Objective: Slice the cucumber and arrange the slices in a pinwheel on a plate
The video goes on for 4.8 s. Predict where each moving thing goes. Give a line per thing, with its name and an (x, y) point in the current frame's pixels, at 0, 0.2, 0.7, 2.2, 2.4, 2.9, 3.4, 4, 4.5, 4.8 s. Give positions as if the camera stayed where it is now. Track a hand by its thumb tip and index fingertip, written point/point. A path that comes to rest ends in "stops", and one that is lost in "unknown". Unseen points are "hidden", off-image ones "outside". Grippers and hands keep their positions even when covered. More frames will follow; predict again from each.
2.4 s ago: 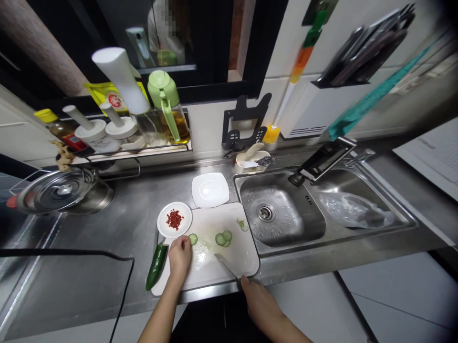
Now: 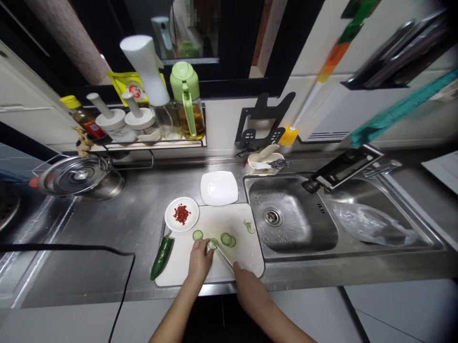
kitchen knife with black handle: (226, 258) (226, 257) (226, 257) (234, 268) (234, 268) (236, 269) (236, 267) (233, 259) (227, 255) (227, 255)
round cucumber slice: (213, 244) (212, 244) (213, 244) (198, 236) stops
round cucumber slice: (225, 238) (225, 238) (225, 238) (225, 238) (225, 238) (225, 238) (226, 237) (214, 242) stops
left hand: (210, 249)/(211, 239) (210, 248)/(211, 239) (210, 248)/(211, 239) (193, 236)/(194, 237) (193, 237)/(195, 237) (224, 242)/(225, 238) (224, 240)/(225, 240) (210, 243)/(212, 238) stops
right hand: (247, 281)/(235, 265) (246, 279)/(235, 264) (244, 282)/(233, 264) (262, 301)/(246, 278) (262, 301)/(246, 278) (260, 299)/(246, 278) (260, 298)/(246, 279) (255, 288)/(241, 268) (247, 278)/(235, 260) (245, 276)/(234, 260)

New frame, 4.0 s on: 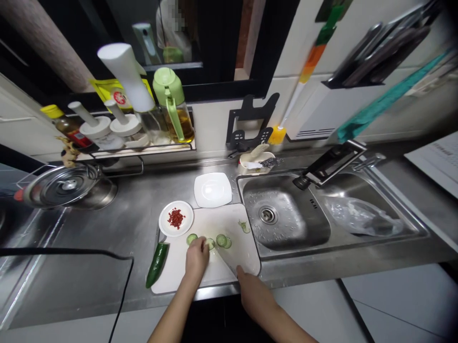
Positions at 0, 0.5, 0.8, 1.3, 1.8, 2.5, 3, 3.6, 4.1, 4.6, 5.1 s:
kitchen knife with black handle: (229, 260) (223, 257) (222, 257) (221, 257) (230, 268) (232, 269) (232, 269) (232, 269) (233, 270) (231, 269) (225, 259)
round cucumber slice: (210, 244) (209, 243) (209, 243) (210, 244) (211, 243) (210, 244) (193, 240) stops
round cucumber slice: (221, 240) (221, 240) (221, 240) (221, 240) (221, 240) (221, 240) (221, 240) (221, 240) (222, 240) (212, 243) (210, 244)
left hand: (205, 245)/(208, 241) (206, 247)/(208, 239) (206, 247)/(208, 239) (206, 247)/(207, 239) (206, 244)/(209, 243) (204, 242)/(207, 244) (186, 239)/(189, 241) (212, 241)/(214, 237) (219, 242)/(219, 241) (207, 243)/(209, 244) (207, 250)/(209, 240)
right hand: (251, 288)/(237, 268) (242, 278)/(230, 261) (241, 277)/(230, 261) (239, 281)/(229, 263) (257, 299)/(242, 277) (259, 300)/(244, 279) (260, 300)/(245, 278) (258, 299)/(244, 279) (259, 300)/(244, 280) (258, 299)/(244, 279) (246, 286)/(233, 265)

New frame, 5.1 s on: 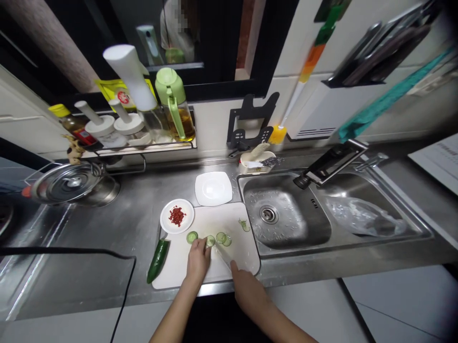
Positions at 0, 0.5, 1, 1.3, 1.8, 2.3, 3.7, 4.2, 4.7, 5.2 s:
kitchen knife with black handle: (225, 256) (221, 252) (220, 254) (222, 255) (230, 264) (231, 265) (232, 265) (231, 264) (230, 258) (221, 250)
round cucumber slice: (210, 241) (210, 240) (210, 241) (210, 241) (212, 241) (206, 238) (192, 237) stops
round cucumber slice: (221, 237) (221, 237) (221, 237) (221, 237) (221, 237) (221, 237) (221, 238) (214, 238) (211, 236) (210, 236)
left hand: (207, 247)/(209, 238) (207, 246)/(208, 237) (207, 246)/(208, 237) (206, 246)/(208, 237) (207, 241)/(210, 239) (202, 239)/(204, 242) (217, 239)/(218, 237) (208, 237)/(210, 238) (207, 240)/(209, 234) (207, 241)/(209, 233)
right hand: (245, 282)/(232, 262) (239, 277)/(229, 258) (237, 278)/(228, 259) (239, 281)/(229, 262) (255, 298)/(241, 274) (256, 296)/(242, 275) (257, 296)/(243, 275) (256, 294)/(242, 274) (253, 287)/(239, 266) (239, 272)/(229, 254)

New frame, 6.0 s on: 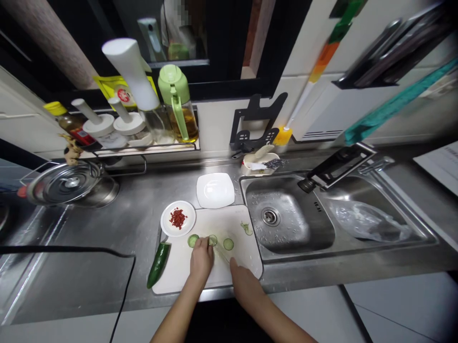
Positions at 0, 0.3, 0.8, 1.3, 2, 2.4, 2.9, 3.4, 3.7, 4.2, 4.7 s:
kitchen knife with black handle: (224, 255) (232, 265) (234, 265) (234, 265) (234, 267) (235, 268) (235, 267) (234, 265) (233, 263) (227, 261) (226, 261)
round cucumber slice: (213, 240) (214, 240) (213, 243) (194, 241) stops
round cucumber slice: (228, 244) (228, 244) (228, 244) (228, 244) (228, 244) (229, 244) (225, 241) (215, 245) stops
left hand: (209, 244)/(210, 237) (209, 242)/(212, 237) (207, 241)/(210, 243) (187, 240)/(188, 243) (218, 240)/(220, 233) (223, 246)/(227, 240) (222, 241)/(226, 242) (211, 243)/(216, 237) (211, 250)/(215, 241) stops
right hand: (242, 277)/(232, 259) (254, 291)/(241, 271) (258, 295)/(244, 275) (260, 297)/(245, 274) (257, 294)/(244, 275) (256, 295)/(244, 276) (259, 296)/(245, 275) (260, 296)/(245, 274) (258, 296)/(244, 272) (247, 287)/(235, 267) (245, 281)/(234, 266)

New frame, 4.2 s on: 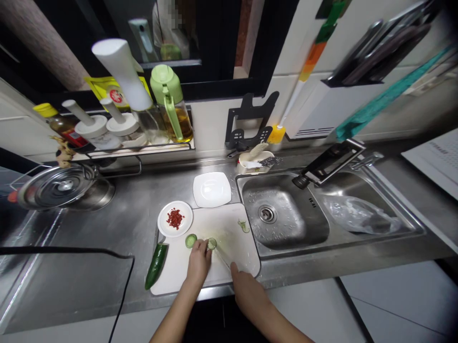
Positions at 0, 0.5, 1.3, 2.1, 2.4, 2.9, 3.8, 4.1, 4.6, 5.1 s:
kitchen knife with black handle: (225, 259) (222, 259) (224, 260) (233, 267) (233, 268) (233, 268) (249, 240) (248, 238) (248, 248) (248, 248)
round cucumber slice: (212, 244) (212, 243) (212, 244) (205, 240) (192, 241) stops
left hand: (208, 249)/(211, 240) (207, 250)/(211, 240) (207, 249)/(210, 241) (204, 242)/(206, 241) (188, 239)/(189, 238) (187, 240)/(188, 238) (187, 241)/(188, 238) (187, 242)/(188, 238) (195, 209)/(193, 205) unknown
right hand: (245, 283)/(233, 264) (243, 278)/(231, 263) (245, 283)/(233, 264) (259, 296)/(243, 273) (259, 296)/(243, 273) (257, 294)/(242, 277) (253, 263)/(250, 244) (252, 262)/(247, 242) (242, 212)/(241, 206) (232, 189)/(231, 188)

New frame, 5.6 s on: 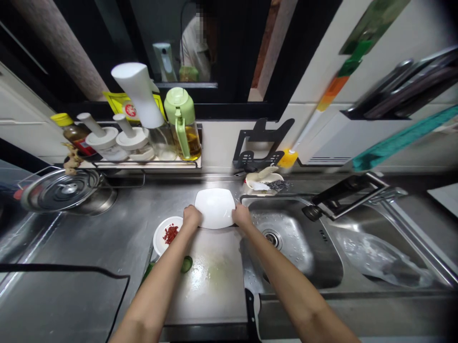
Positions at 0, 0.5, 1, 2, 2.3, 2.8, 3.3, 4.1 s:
white square plate: (215, 209) (218, 244) (219, 255) stops
round cucumber slice: (186, 264) hidden hidden (185, 263) (186, 263) (186, 263) (189, 264) (210, 260)
left hand: (197, 213)/(195, 212) (195, 247)/(194, 245) (196, 261)/(194, 256) (182, 267)/(183, 259) (181, 270)/(181, 262) (181, 268)/(181, 264) (190, 268)/(189, 268) (206, 251)/(208, 259)
right hand: (236, 211)/(235, 208) (241, 244)/(240, 241) (242, 258)/(241, 255) (242, 265)/(241, 252) (239, 271)/(239, 260) (234, 279)/(233, 266) (217, 271)/(210, 268) (218, 263)/(214, 266)

